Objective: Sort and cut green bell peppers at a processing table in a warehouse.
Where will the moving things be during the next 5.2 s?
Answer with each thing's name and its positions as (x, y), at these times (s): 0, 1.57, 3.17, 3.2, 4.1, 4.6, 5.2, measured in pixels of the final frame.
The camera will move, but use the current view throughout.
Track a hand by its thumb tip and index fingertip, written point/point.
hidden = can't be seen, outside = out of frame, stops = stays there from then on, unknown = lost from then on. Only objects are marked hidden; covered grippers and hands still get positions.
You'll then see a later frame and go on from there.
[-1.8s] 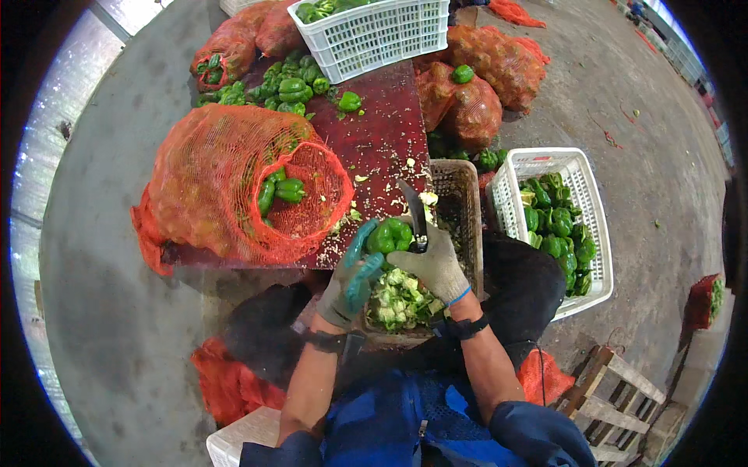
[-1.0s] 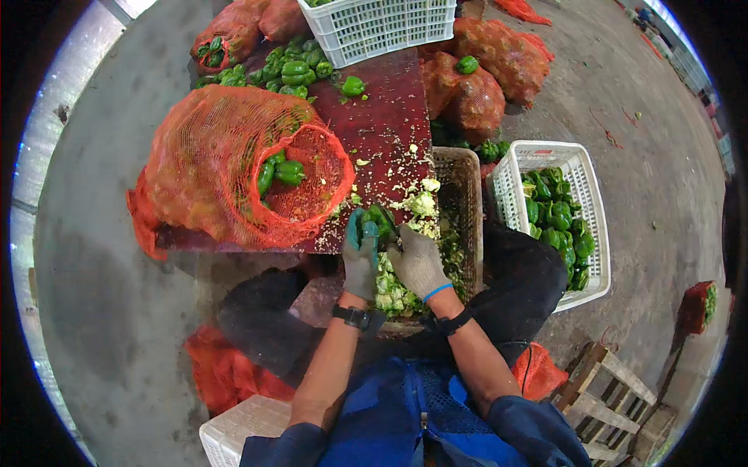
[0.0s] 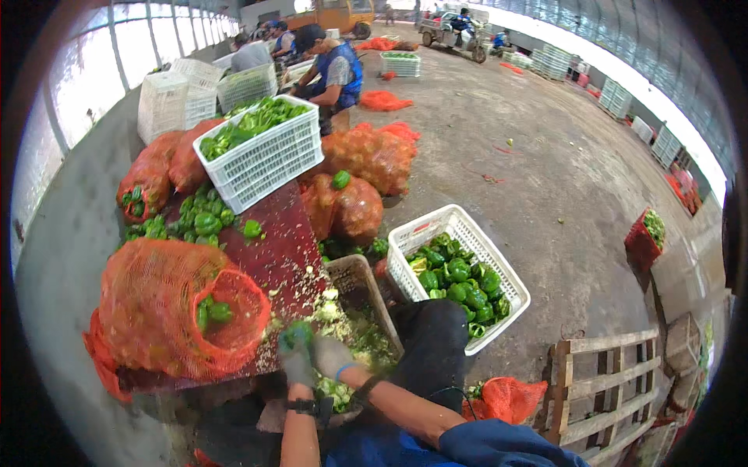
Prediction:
curved knife: hidden hidden (321, 315) (323, 316) (310, 350) (310, 338) hidden
green bell pepper: (297, 335) (298, 329) (291, 352) (292, 352) (304, 362) (311, 358) (268, 350)
left hand: (303, 333)/(300, 327) (287, 342)/(281, 331) (276, 356)/(289, 338) (274, 355)/(289, 337) (286, 354)/(300, 350) (300, 353)/(306, 344) (275, 349)/(263, 342)
right hand: (319, 349)/(321, 344) (311, 354)/(317, 355) (317, 337)/(324, 340) (317, 334)/(323, 334) (308, 362)/(305, 349) (315, 357)/(319, 358) (304, 329)/(306, 318)

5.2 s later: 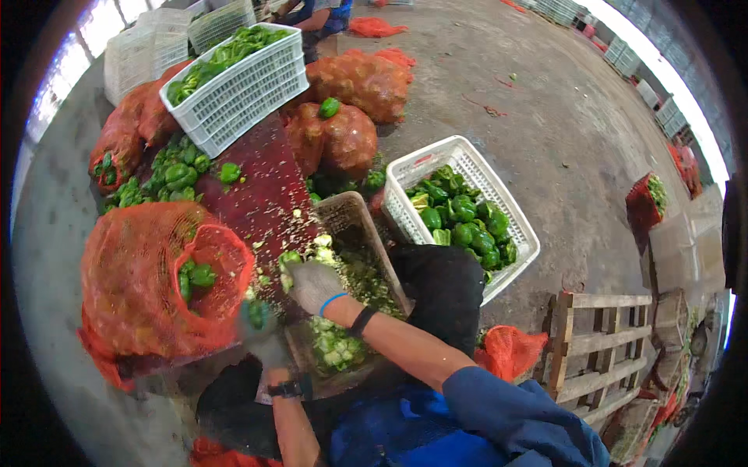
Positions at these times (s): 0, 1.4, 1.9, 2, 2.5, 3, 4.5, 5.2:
curved knife: hidden (310, 305) (289, 294) (287, 298) (304, 291) (310, 284) hidden (301, 304)
green bell pepper: (257, 313) (288, 322) (278, 320) (279, 321) (304, 317) (315, 313) (302, 309) (290, 313)
left hand: (265, 310)/(251, 303) (284, 321)/(288, 303) (271, 318)/(264, 298) (276, 320)/(260, 304) (321, 321)/(293, 302) (331, 318)/(309, 300) (313, 323)/(301, 302) (287, 320)/(288, 306)
right hand: (295, 283)/(296, 270) (316, 325)/(307, 304) (295, 320)/(298, 304) (294, 328)/(295, 313) (312, 321)/(313, 307) (317, 310)/(314, 306) (312, 309)/(318, 299) (307, 326)/(313, 329)

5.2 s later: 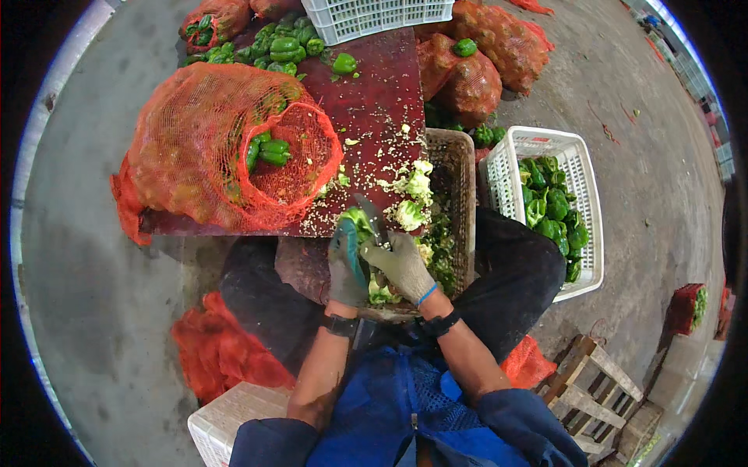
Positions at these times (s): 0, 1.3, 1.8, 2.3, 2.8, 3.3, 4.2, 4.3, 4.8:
curved knife: (373, 222) (451, 209) (446, 211) (424, 211) (434, 205) (437, 208) hidden hidden hidden
green bell pepper: (355, 225) (541, 202) hidden hidden hidden hidden hidden hidden hidden
green bell pepper: (275, 152) (275, 152) (277, 154) (266, 147) (348, 154) (394, 202) (385, 207) (391, 205) (369, 210)
left hand: (350, 232)/(355, 217) (517, 213)/(517, 171) (273, 148)/(256, 153) (279, 148)/(268, 146) (357, 164)/(327, 130) (396, 217)/(381, 183) (392, 229)/(374, 191) (388, 229)/(371, 191) (365, 210)/(356, 202)
right hand: (369, 246)/(373, 252) (435, 233)/(431, 226) (424, 223)/(426, 216) (408, 227)/(411, 220) (413, 227)/(418, 222) (424, 235)/(426, 225) (394, 231)/(399, 228) (392, 231)/(396, 230) (375, 238)/(376, 223)

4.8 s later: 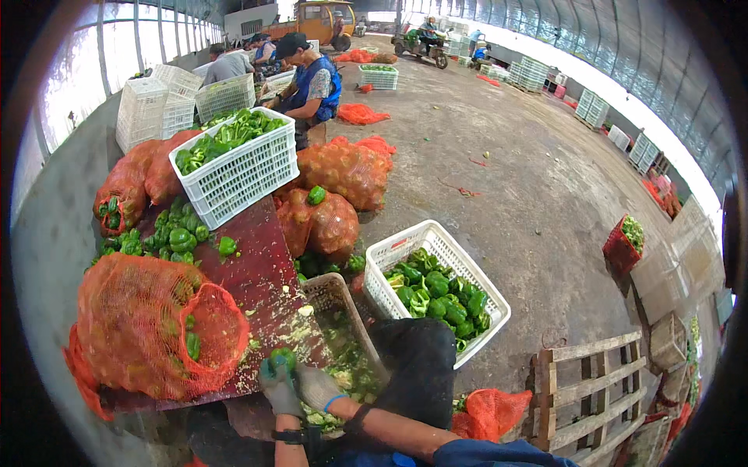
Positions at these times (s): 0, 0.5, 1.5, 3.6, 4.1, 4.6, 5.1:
green bell pepper: (282, 361) (277, 362) (275, 372) (293, 383) (261, 365) (242, 392) (266, 387)
left hand: (279, 362)/(271, 358) (274, 359)/(276, 361) (274, 374)/(273, 368) (296, 381)/(295, 371) (274, 371)/(259, 355) (229, 388)/(228, 379) (373, 274)/(361, 252)
right hand: (297, 380)/(293, 369) (295, 379)/(295, 376) (296, 381)/(298, 383) (302, 387)/(296, 373) (295, 353)/(300, 337) (286, 364)/(288, 355) (316, 350)/(315, 352)

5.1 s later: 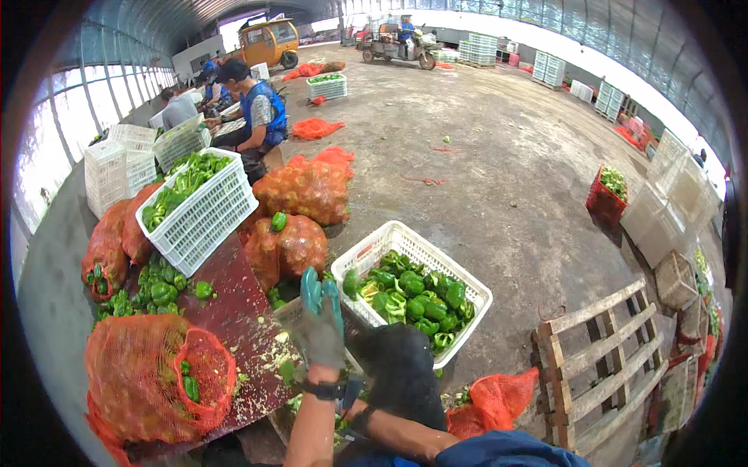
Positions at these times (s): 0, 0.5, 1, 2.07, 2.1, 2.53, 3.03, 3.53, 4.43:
curved knife: hidden (284, 396) (286, 395) (291, 388) (292, 387) (306, 375) (292, 389) (288, 389) hidden
green bell pepper: (260, 416) (280, 406) (283, 414) (286, 405) (289, 405) (287, 408) (267, 412) (277, 406) (278, 342)
left hand: (324, 293)/(311, 273) (261, 401)/(282, 391) (283, 414)/(278, 400) (286, 405)/(284, 397) (287, 403)/(287, 394) (295, 412)/(272, 399) (261, 415)/(255, 403) (279, 413)/(269, 394) (274, 350)/(265, 332)
right hand: (299, 373)/(301, 374) (292, 414)/(286, 396) (289, 407)/(289, 388) (298, 408)/(299, 390) (300, 403)/(303, 386) (299, 387)/(300, 387) (286, 403)/(301, 398) (294, 406)/(293, 396) (304, 403)/(309, 400)

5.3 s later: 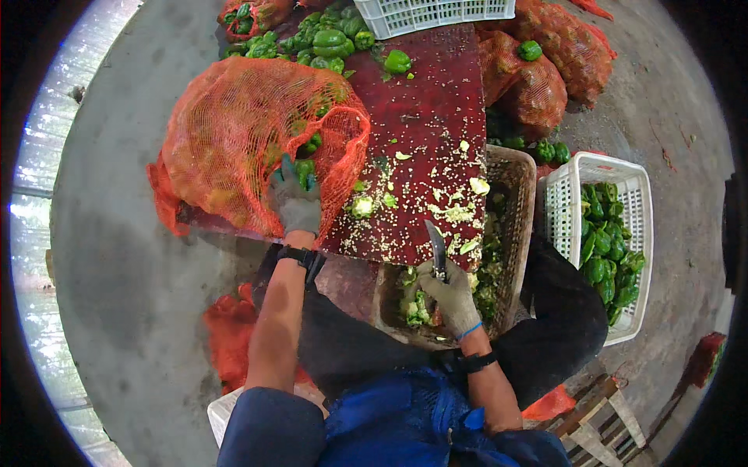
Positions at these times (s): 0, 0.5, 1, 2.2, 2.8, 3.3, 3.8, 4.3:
curved knife: (437, 252) (442, 254) (448, 245) (452, 237) hidden hidden hidden (420, 208)
green bell pepper: (305, 174) (318, 171) (332, 154) (429, 228) (426, 233) (417, 221) (410, 234) (379, 235)
left hand: (313, 181)/(284, 155) (333, 186)/(313, 158) (329, 163)/(317, 144) (434, 236)/(419, 202) (417, 242)/(412, 207) (425, 217)/(411, 207) (399, 223)/(396, 206) (356, 222)/(382, 209)
right hand: (424, 277)/(422, 265) (433, 272)/(434, 260) (430, 272)/(432, 253) (446, 255)/(453, 254) (426, 254)/(436, 247) (422, 242)/(423, 233) (416, 257)/(415, 249) (420, 232)/(424, 242)

